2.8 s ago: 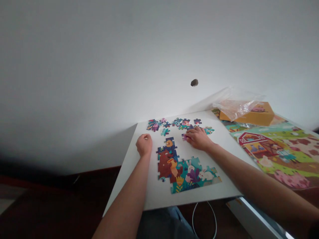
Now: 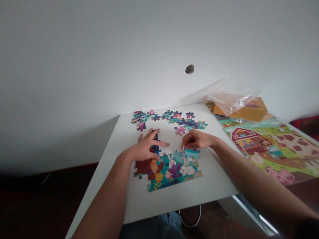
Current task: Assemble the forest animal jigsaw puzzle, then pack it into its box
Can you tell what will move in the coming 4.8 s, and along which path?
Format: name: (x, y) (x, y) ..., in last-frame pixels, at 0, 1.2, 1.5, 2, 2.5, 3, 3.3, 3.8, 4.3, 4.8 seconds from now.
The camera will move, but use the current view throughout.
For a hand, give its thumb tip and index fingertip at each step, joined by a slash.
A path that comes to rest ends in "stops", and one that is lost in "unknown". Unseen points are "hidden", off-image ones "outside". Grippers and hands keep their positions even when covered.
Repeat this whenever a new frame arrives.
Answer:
teal edge puzzle piece: (192, 153) (198, 156) stops
purple puzzle piece: (141, 126) (141, 126) (141, 126) (141, 126) (137, 126) (173, 135) (183, 124) (188, 121) (190, 122) (187, 123)
dark blue leaf puzzle piece: (156, 118) (156, 118) (156, 118) (156, 118) (156, 118) (156, 118) (156, 118) (156, 118) (155, 122) (155, 126)
left hand: (158, 158)/(166, 144) (156, 157)/(167, 151) (161, 156)/(172, 145) (145, 129)/(141, 124) (139, 127)/(139, 126) (167, 138)/(171, 138) (147, 129)/(148, 124) (149, 124)/(145, 119) (156, 125)/(156, 123) (152, 128)/(155, 120)
right hand: (186, 150)/(183, 151) (185, 148)/(179, 142) (192, 125)/(188, 121) (181, 130)/(180, 122) (183, 129)/(181, 125) (173, 133)/(172, 127) (187, 123)/(186, 118) (192, 122)/(192, 114) (190, 123)/(187, 119) (187, 125)/(182, 122)

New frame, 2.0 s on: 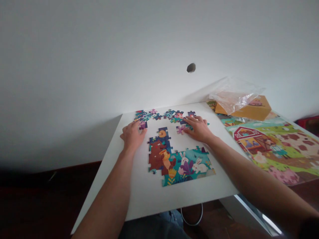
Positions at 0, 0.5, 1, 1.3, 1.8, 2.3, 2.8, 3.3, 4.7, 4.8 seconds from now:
purple puzzle piece: (143, 125) (139, 125) (176, 134) (186, 123) (190, 120) stops
dark blue leaf puzzle piece: (158, 117) (158, 117) (158, 117) (158, 117) (158, 117) (158, 121) (157, 125) (155, 125) (172, 144) (172, 142)
left hand: (147, 128)/(143, 123) (141, 126)/(142, 125) (170, 137)/(174, 137) (149, 128)/(150, 123) (151, 123)/(147, 118) (158, 124)/(158, 122) (154, 127)/(157, 119) (154, 126)/(153, 121) (165, 137)/(169, 136) (167, 138)/(170, 135)
right hand: (184, 129)/(182, 121) (185, 128)/(184, 124) (176, 132)/(175, 126) (189, 122)/(188, 117) (194, 121)/(194, 113) (192, 122)/(189, 118) (189, 124)/(185, 121) (180, 133)/(176, 130) (175, 140)/(172, 138) (175, 139)/(171, 136)

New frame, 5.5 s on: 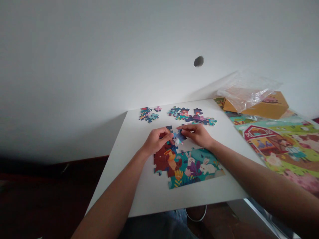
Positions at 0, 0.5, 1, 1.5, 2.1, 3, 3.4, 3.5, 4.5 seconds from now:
dark blue leaf puzzle piece: (179, 136) (179, 139) (177, 143) (178, 145) stops
light blue patterned puzzle piece: (149, 119) (149, 119) (149, 119) (149, 119) (149, 119) (148, 122) (149, 124) (151, 121) (160, 150)
left hand: (175, 136)/(172, 139) (174, 136)/(172, 138) (173, 141)/(175, 141) (176, 147)/(175, 141) (178, 151)/(175, 140) (156, 126)/(153, 121) (153, 126)/(151, 120) (156, 126)/(153, 115) (157, 149)/(156, 141)
right hand: (181, 132)/(178, 131) (180, 135)/(177, 133) (179, 141)/(176, 139) (179, 143)/(178, 139) (179, 146)/(177, 132) (184, 134)/(180, 130) (185, 133)/(181, 129) (184, 133)/(181, 129) (182, 135)/(178, 135)

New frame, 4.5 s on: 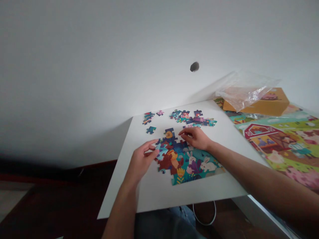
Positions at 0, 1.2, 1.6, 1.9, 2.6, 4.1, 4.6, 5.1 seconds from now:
light blue patterned puzzle piece: (161, 151) (153, 179) (142, 148) (145, 140) stops
light blue leafy puzzle piece: (173, 116) (173, 116) (173, 116) (173, 116) (173, 116) (173, 116) (173, 115) (169, 125)
left hand: (160, 151)/(159, 143) (155, 178)/(154, 168) (142, 136)/(142, 131) (152, 127)/(150, 122) (169, 135)/(172, 128) (150, 124)/(150, 120) (173, 119)/(175, 112) (165, 130)/(169, 125)
right hand: (182, 136)/(179, 136) (184, 138)/(181, 139) (184, 138)/(180, 139) (198, 123)/(199, 116) (213, 116)/(210, 113) (195, 125)/(192, 119) (191, 128)/(189, 125) (191, 127)/(189, 124)

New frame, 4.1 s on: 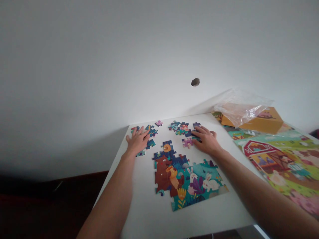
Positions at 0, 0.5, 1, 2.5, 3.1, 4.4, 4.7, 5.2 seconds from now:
light blue leafy puzzle piece: (172, 128) (173, 127) (168, 137) (149, 184) (158, 190) (163, 193) stops
left hand: (147, 135)/(148, 130) (172, 131)/(174, 124) (164, 142)/(169, 137) (152, 186)/(146, 182) (161, 194)/(161, 184) (157, 194)/(158, 183) stops
right hand: (194, 139)/(192, 132) (190, 142)/(188, 138) (191, 141)/(189, 138) (186, 186)/(180, 169) outside unknown

